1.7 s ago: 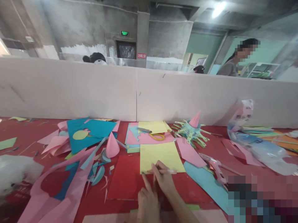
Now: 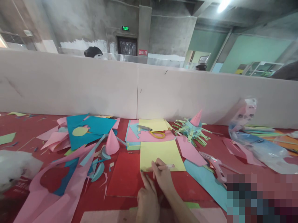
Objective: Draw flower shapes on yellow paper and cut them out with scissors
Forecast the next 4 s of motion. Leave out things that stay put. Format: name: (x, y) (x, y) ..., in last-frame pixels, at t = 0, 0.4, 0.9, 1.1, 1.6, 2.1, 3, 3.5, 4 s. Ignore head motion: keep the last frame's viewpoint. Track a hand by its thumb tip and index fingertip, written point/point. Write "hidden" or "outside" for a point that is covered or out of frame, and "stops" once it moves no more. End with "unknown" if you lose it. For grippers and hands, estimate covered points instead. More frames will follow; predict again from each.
pink pen: (161, 167) (161, 167) (161, 168) (161, 167) (161, 167) (161, 168) (163, 167) (189, 145) hidden
right hand: (153, 161)/(156, 170) (153, 161)/(157, 171) (153, 161)/(157, 171) (152, 162)/(156, 171) (153, 161)/(156, 170) (153, 161)/(157, 171) (155, 160)/(158, 170) (185, 148)/(183, 147) unknown

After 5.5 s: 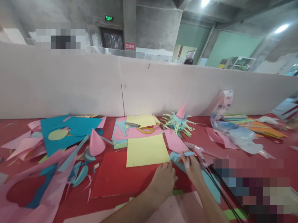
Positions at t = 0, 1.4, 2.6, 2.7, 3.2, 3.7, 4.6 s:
pink pen: (188, 160) hidden (153, 162) (151, 157) (147, 158) stops
left hand: (178, 178)/(174, 172) (177, 177)/(174, 169) (127, 165)/(132, 154) stops

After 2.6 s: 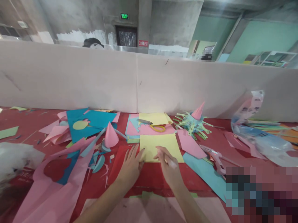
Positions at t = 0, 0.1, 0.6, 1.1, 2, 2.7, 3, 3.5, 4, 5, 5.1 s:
pink pen: (168, 160) (165, 155) (161, 156) (159, 157) (160, 157) (160, 157) (162, 156) (160, 158) (160, 158) stops
right hand: (160, 152)/(156, 152) (157, 149)/(152, 154) (151, 152)/(155, 161) (150, 152)/(154, 162) (151, 152)/(154, 161) (151, 152)/(154, 162) (153, 151)/(155, 162) (151, 153)/(154, 163) (152, 152)/(154, 162) stops

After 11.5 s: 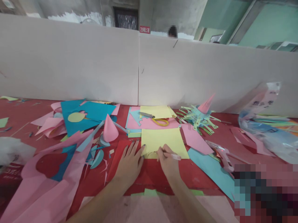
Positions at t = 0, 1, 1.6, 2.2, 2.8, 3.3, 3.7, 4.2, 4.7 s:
pink pen: (169, 155) (170, 155) (174, 153) (168, 154) (170, 154) (173, 154) stops
right hand: (160, 148)/(161, 158) (161, 148)/(163, 158) (165, 145)/(164, 155) (159, 147)/(163, 156) (161, 147)/(164, 156) (162, 147)/(165, 157) (164, 147)/(167, 156) stops

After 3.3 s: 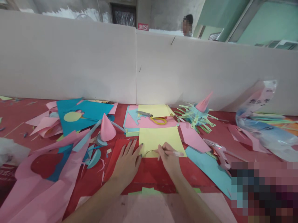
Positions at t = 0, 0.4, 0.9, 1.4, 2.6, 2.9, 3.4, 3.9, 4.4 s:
translucent blue-grey pen: hidden hidden hidden hidden (222, 210) (222, 210) (222, 210) (196, 175) (175, 147)
left hand: (139, 155)/(143, 145) (139, 156)/(143, 145) (139, 155)/(142, 145) (139, 155)/(143, 145) (139, 156)/(143, 145) (139, 156)/(143, 146) (146, 156)/(149, 147) (224, 203)/(225, 209) (164, 156)/(165, 157)
right hand: (160, 146)/(162, 155) (161, 146)/(164, 155) (162, 146)/(166, 155) (162, 147)/(166, 155) (165, 148)/(170, 155) stops

